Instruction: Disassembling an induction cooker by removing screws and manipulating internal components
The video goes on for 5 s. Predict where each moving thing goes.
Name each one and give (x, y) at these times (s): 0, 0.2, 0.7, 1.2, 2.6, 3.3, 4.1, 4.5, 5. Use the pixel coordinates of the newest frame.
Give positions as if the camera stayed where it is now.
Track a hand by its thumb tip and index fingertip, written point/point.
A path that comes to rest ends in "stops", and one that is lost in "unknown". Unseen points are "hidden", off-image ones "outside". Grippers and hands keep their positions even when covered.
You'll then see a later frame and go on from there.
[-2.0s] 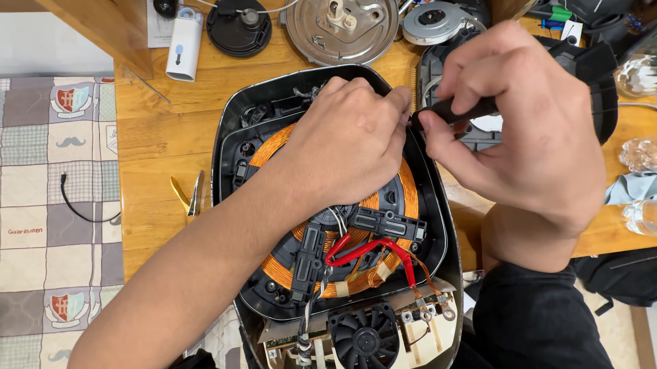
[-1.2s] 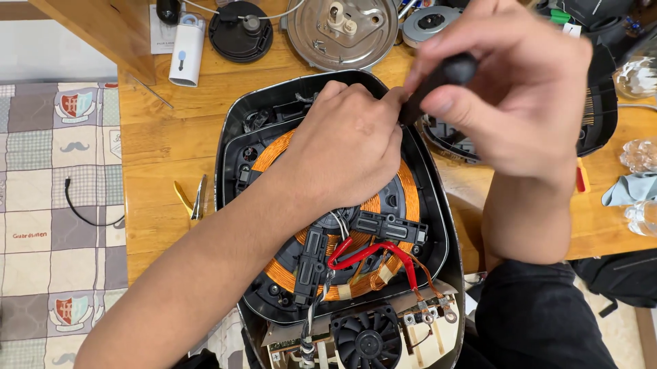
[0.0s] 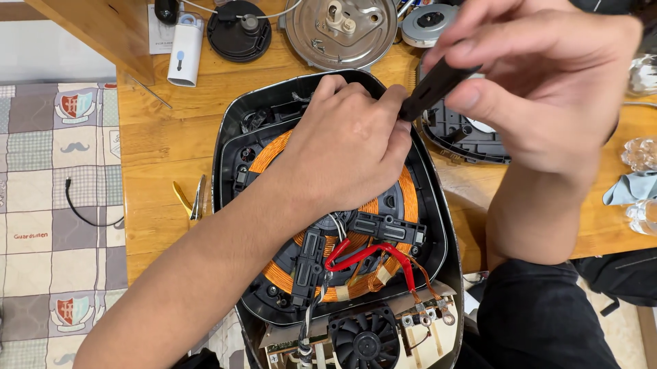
black-handled screwdriver: (431, 87) (425, 75) (430, 72) (416, 81) (435, 74) (427, 85) (422, 82) stops
induction cooker body with copper coil: (337, 223) (339, 224) (333, 203) (328, 211) (333, 212) stops
left hand: (402, 120)/(390, 117) (400, 115)/(389, 115) (340, 168)/(349, 116) (366, 182)/(366, 130) (366, 174)/(372, 129) stops
right hand: (460, 67)/(450, 39) (463, 52)/(447, 32) (480, 49)/(457, 46) (455, 64)/(444, 52) (490, 39)/(464, 45) (478, 60)/(450, 57) (469, 54)/(444, 50) (468, 52)/(455, 46) (460, 60)/(466, 46)

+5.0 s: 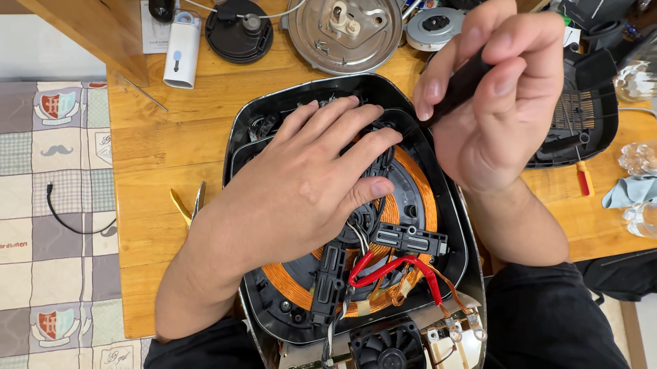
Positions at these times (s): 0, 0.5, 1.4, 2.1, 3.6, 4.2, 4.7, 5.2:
black-handled screwdriver: (459, 88) (458, 89) (468, 82) (457, 94) (450, 75) stops
right hand: (503, 69)/(501, 54) (519, 62)/(492, 56) (544, 43)/(485, 54) (522, 78)/(486, 61) (502, 43)/(472, 32) (493, 52)/(467, 29) (494, 50)/(466, 30) (501, 47)/(462, 36)

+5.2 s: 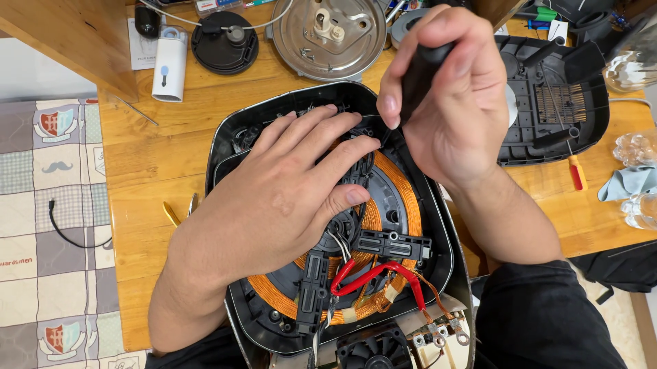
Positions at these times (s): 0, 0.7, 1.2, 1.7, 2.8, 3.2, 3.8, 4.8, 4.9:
black-handled screwdriver: (417, 82) (426, 92) (437, 89) (442, 118) (441, 125) (443, 129) (448, 125) (450, 134) (449, 132)
right hand: (462, 55)/(428, 43) (478, 60)/(442, 64) (490, 57)/(445, 68) (487, 124)/(458, 93) (481, 135)/(459, 86) (479, 131)/(482, 109) (490, 134)/(472, 97) (486, 154)/(479, 117) (494, 148)/(485, 109)

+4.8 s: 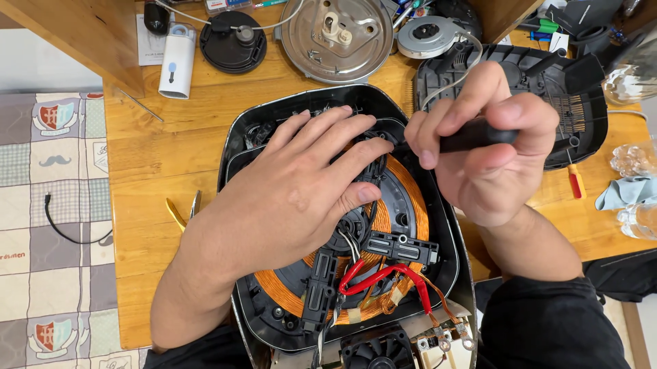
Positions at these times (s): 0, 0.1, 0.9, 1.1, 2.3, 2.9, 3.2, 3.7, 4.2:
black-handled screwdriver: (464, 137) (463, 136) (463, 141) (472, 137) (455, 163) (455, 165) (453, 164) (452, 163) (459, 164)
left hand: (375, 191)/(384, 148) (375, 191)/(384, 148) (390, 182)/(390, 145) (407, 167)/(396, 160) (421, 169)/(407, 142) (420, 172)/(404, 156) (420, 169)/(406, 154) stops
right hand: (498, 158)/(493, 122) (506, 152)/(500, 114) (512, 149)/(489, 127) (506, 151)/(492, 127) (477, 183)/(478, 152) (489, 187)/(474, 169) (504, 185)/(485, 165) (500, 187)/(487, 162) (519, 181)/(495, 159)

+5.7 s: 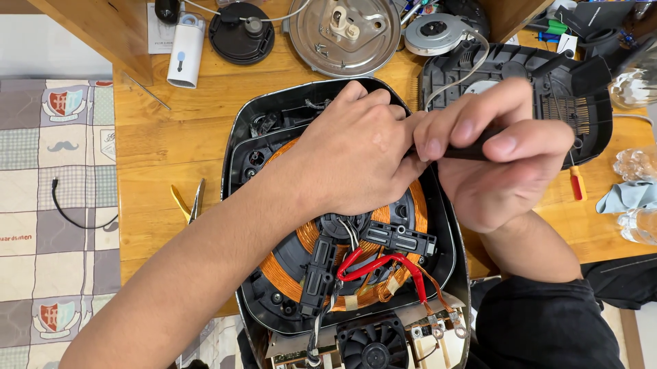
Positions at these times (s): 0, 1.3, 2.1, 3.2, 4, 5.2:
black-handled screwdriver: (464, 151) (489, 183) (540, 326) (531, 222) (513, 82) (465, 277)
left hand: (425, 158)/(403, 151) (422, 169)/(405, 146) (408, 298)/(424, 299) (404, 277)/(393, 296) (400, 276)/(399, 287) (415, 268)/(397, 269)
right hand: (522, 170)/(499, 145) (519, 211)/(495, 210) (535, 288)/(549, 315) (487, 181)/(465, 190) (502, 102)/(503, 96) (496, 350)/(517, 331)

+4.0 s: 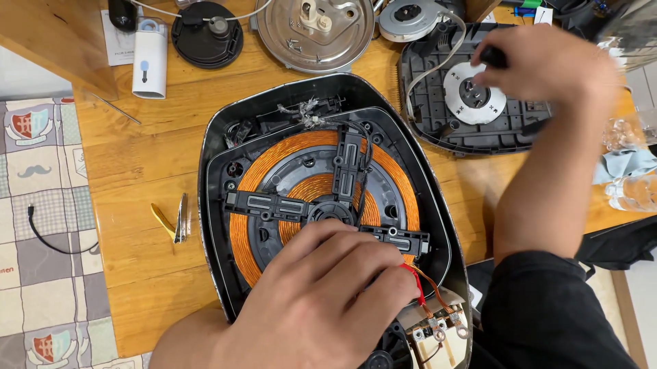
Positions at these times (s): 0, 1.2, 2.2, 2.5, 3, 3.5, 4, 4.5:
black-handled screwdriver: (492, 58) (460, 268) (504, 304) (498, 277) (500, 305) (505, 301) (480, 215) (478, 223)
left hand: (392, 278)/(393, 288) (407, 266)/(389, 268) (391, 261)/(389, 267) (390, 263)/(392, 266) (390, 265)/(392, 264) (387, 263)/(396, 267) (420, 241)/(425, 208) outside/(453, 240)
right hand: (482, 80)/(484, 74) (497, 345)/(516, 318) (455, 319)/(499, 331) (469, 282)/(509, 297) (469, 313)/(506, 324) (458, 316)/(480, 310) (468, 225)/(522, 232) (467, 226)/(506, 238)

